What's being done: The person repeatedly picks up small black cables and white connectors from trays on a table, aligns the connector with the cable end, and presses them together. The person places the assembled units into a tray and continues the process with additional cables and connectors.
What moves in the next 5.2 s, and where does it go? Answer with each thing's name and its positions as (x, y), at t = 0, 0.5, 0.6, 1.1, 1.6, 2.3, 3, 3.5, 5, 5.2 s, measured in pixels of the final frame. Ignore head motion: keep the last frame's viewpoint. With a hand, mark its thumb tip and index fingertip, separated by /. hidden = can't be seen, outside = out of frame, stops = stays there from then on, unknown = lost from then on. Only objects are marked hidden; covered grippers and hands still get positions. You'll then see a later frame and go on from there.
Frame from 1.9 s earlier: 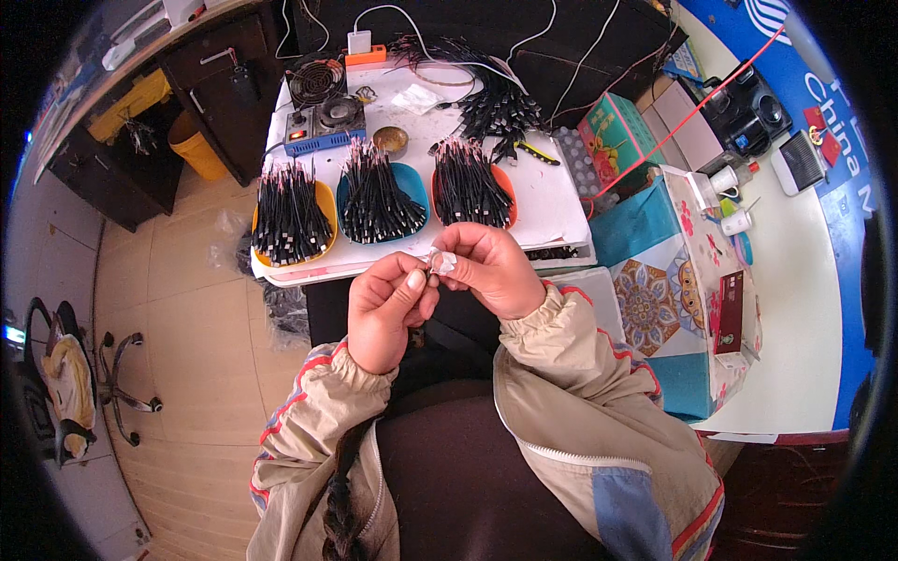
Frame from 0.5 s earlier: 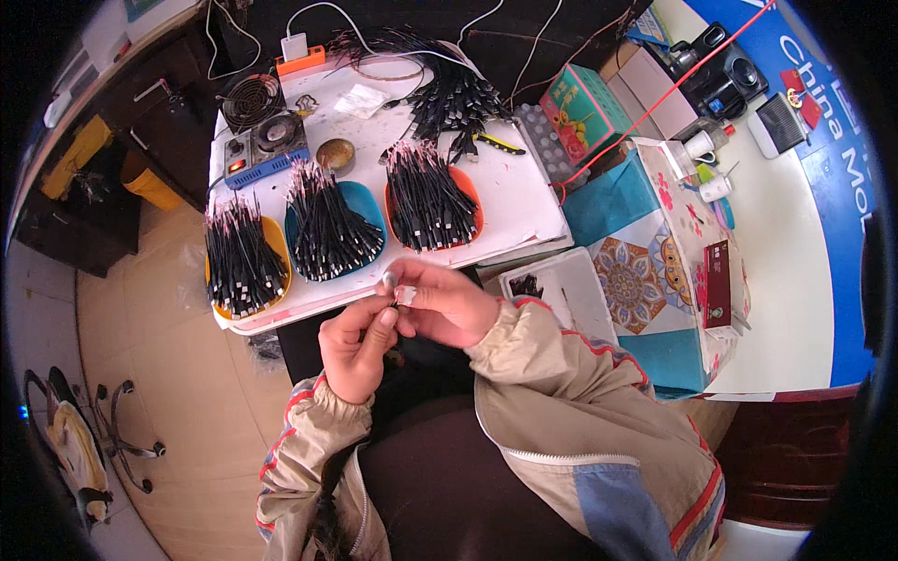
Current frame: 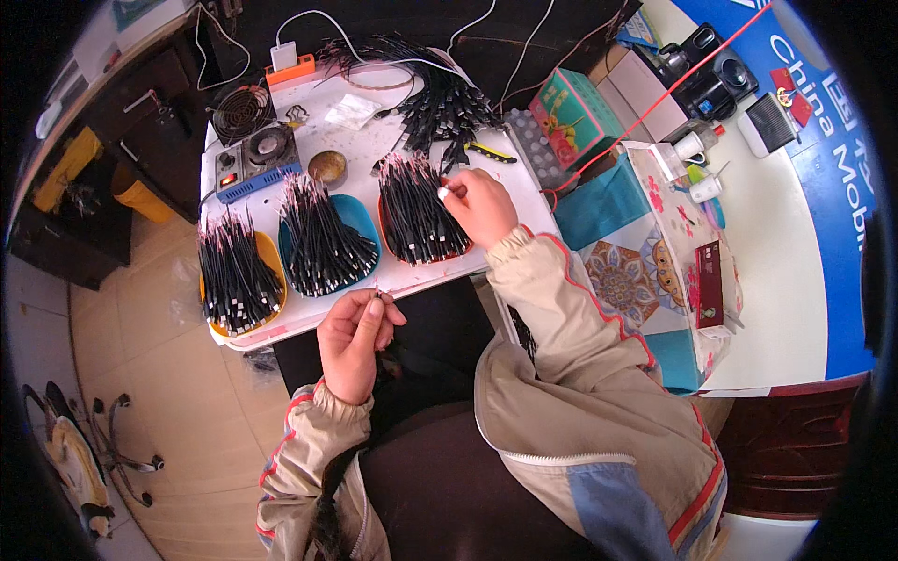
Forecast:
bunch of black cables with stripped ends: (379, 303) (367, 330) (371, 327) (371, 329) (371, 329) (370, 327) (373, 328) (374, 323) (411, 325) (412, 326)
short black connector cable: hidden hidden hidden hidden hidden hidden (447, 185) (453, 195) (414, 315) (414, 320)
left hand: (375, 301)/(388, 298) (356, 297)/(370, 295) (353, 291)/(368, 289) (352, 295)/(367, 290) (354, 295)/(369, 292) (352, 296)/(365, 293) (357, 294)/(369, 290) (359, 285)/(374, 283) (402, 320)/(416, 325) (403, 325)/(418, 324)
right hand: (443, 198)/(453, 195) (446, 185)/(454, 186) (446, 187)/(458, 186) (455, 184)/(462, 180) (440, 188)/(448, 185) (450, 187)/(459, 189) (455, 178)/(466, 172) (449, 184)/(451, 183) (425, 314)/(423, 302) (428, 319)/(425, 309)

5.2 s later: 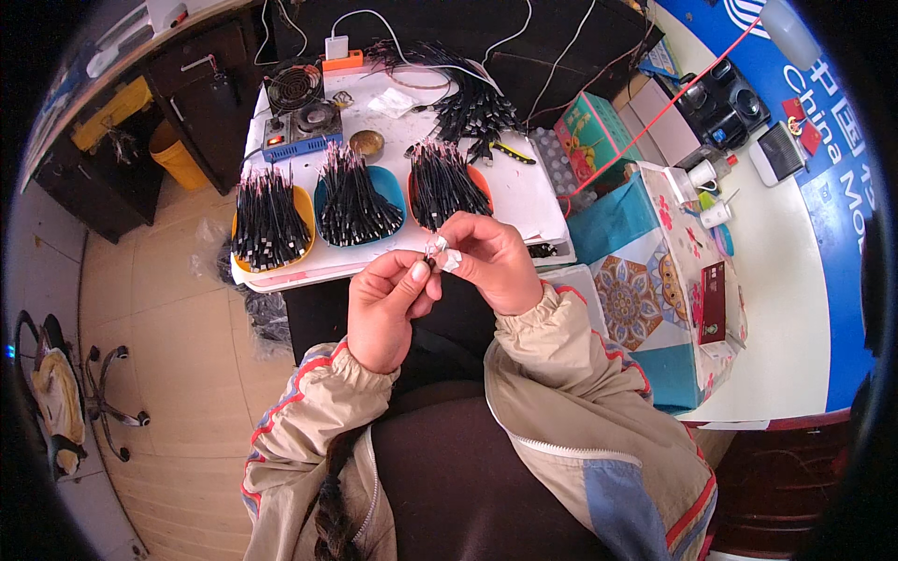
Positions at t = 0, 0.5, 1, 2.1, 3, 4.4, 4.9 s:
bunch of black cables with stripped ends: (428, 266) (437, 278) (414, 266) (410, 243) (390, 287) (434, 301) (421, 283)
left hand: (420, 264)/(433, 266) (431, 280)/(448, 285) (407, 271)/(419, 277) (402, 198)/(417, 200) (392, 268)/(411, 262) (425, 299)/(438, 307) (414, 286)/(429, 297)
right hand: (444, 260)/(442, 253) (457, 262)/(440, 261) (450, 156)/(448, 161) (460, 287)/(472, 278) (439, 254)/(435, 241) (435, 285)/(419, 275) (437, 275)/(430, 265)

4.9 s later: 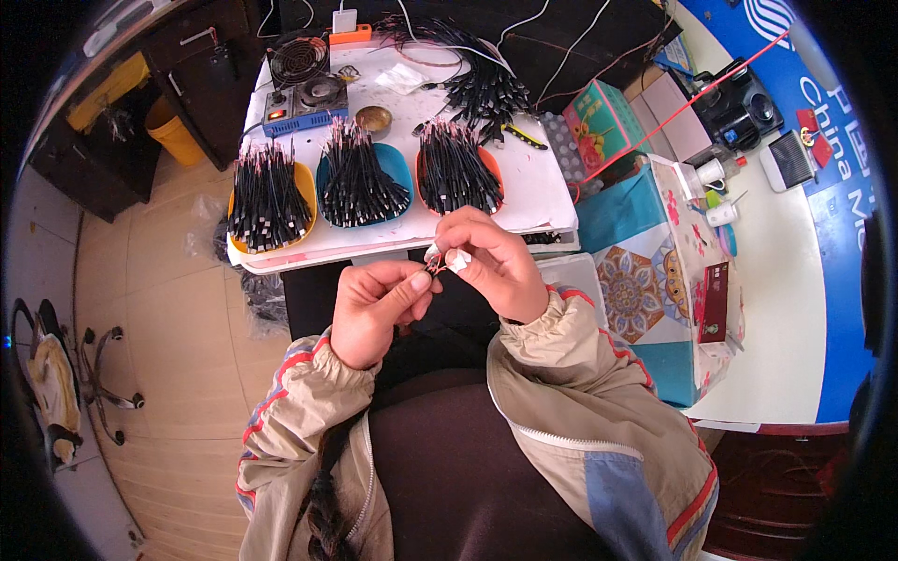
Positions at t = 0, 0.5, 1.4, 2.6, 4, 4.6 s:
bunch of black cables with stripped ends: (431, 271) (429, 277) (427, 283) (434, 290) (432, 304) (423, 328)
left hand: (423, 274)/(438, 286) (428, 278)/(439, 287) (413, 287)/(424, 301) (426, 304)/(428, 297) (422, 307)/(432, 302) (416, 331)/(423, 325)
right hand: (448, 264)/(441, 252) (439, 264)/(451, 263) (470, 265)/(464, 255) (455, 291)/(454, 286) (455, 301)/(455, 291) (448, 332)/(445, 313)

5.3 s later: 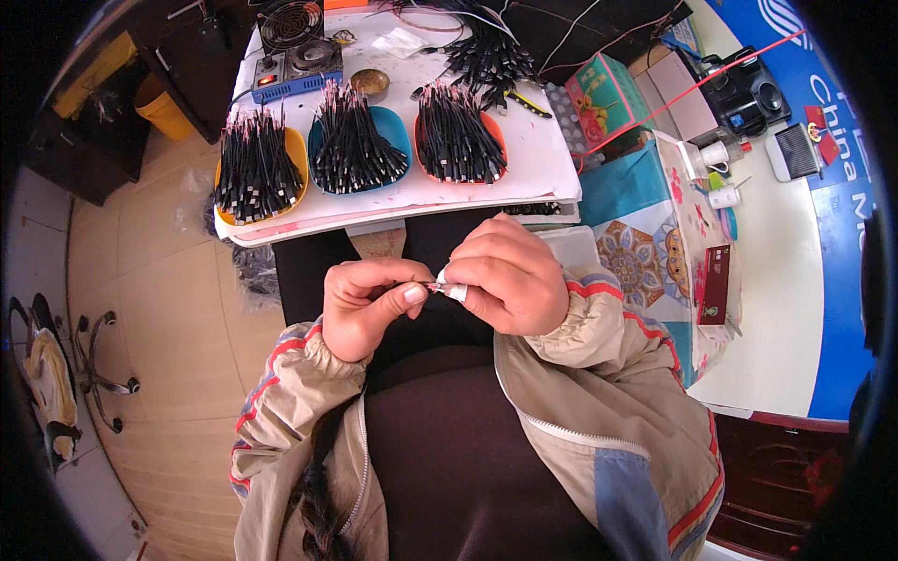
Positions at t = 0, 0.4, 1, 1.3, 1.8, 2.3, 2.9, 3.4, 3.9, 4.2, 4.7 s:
bunch of black cables with stripped ends: (432, 288) (429, 290) (432, 287) (436, 294) (434, 290) (434, 237) (434, 218) (395, 127) (296, 216) stops
left hand: (421, 290)/(430, 283) (417, 289)/(428, 281) (422, 288)/(429, 283) (415, 291)/(435, 287) (427, 298)/(435, 289) (421, 248)/(424, 239) (418, 228)/(425, 207) (382, 140)/(383, 125) (367, 84)/(358, 86) stops
right hand: (457, 291)/(450, 273) (455, 300)/(449, 274) (457, 282)/(448, 279) (451, 297)/(454, 276) (462, 301)/(465, 278) (453, 257)/(456, 221) (456, 219)/(460, 199) (455, 247)/(463, 233) (428, 273)/(433, 264) (421, 267)/(427, 260) (418, 265)/(424, 260)

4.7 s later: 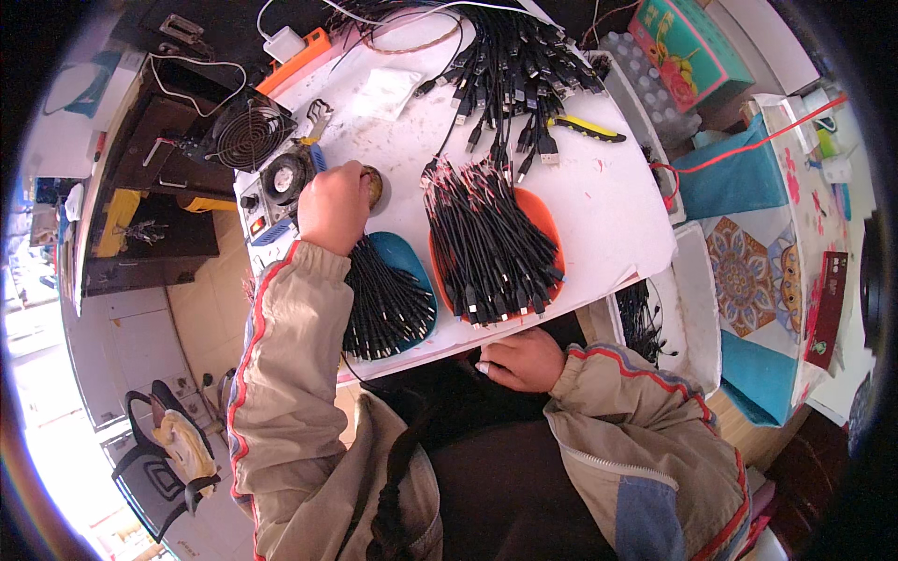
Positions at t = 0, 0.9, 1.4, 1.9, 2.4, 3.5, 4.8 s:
bunch of black cables with stripped ends: (348, 367) (325, 388) (326, 391) (326, 391) (312, 417) (643, 306) hidden
left hand: (368, 179)/(357, 181) (258, 199)/(254, 197) (270, 194)/(267, 188) (272, 187)/(265, 191) (269, 250)/(272, 245) (419, 379)/(426, 365) (292, 285)/(286, 289)
right hand: (484, 371)/(491, 361) (488, 366)/(493, 356) (485, 367)/(493, 357) (487, 365)/(494, 356) (483, 373)/(488, 364) (641, 306)/(647, 303) (648, 307)/(640, 305)

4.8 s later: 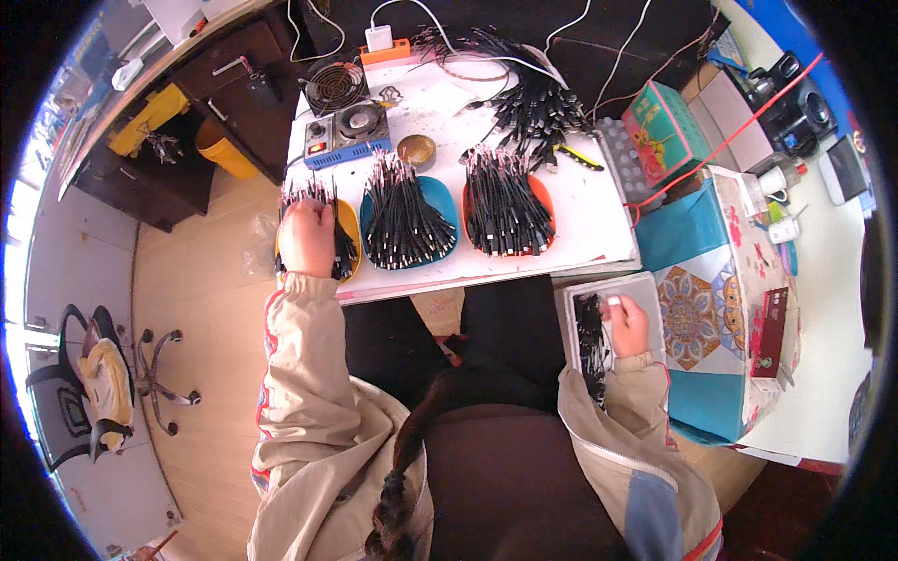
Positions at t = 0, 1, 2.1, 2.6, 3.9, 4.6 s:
short black connector cable: (317, 217) (347, 278) (440, 349) (454, 330) (439, 287) (436, 315)
short black connector cable: hidden (414, 208) (451, 302) (456, 322) hidden hidden
left hand: (325, 206)/(316, 210) (337, 253)/(343, 245) (443, 307)/(449, 305) (442, 323)/(449, 321) (439, 276)/(448, 273) (438, 281)/(447, 277)
right hand: (610, 304)/(602, 305) (417, 194)/(422, 190) (468, 298)/(463, 283) (466, 306)/(457, 296) (518, 172)/(526, 172) (528, 192)/(537, 192)

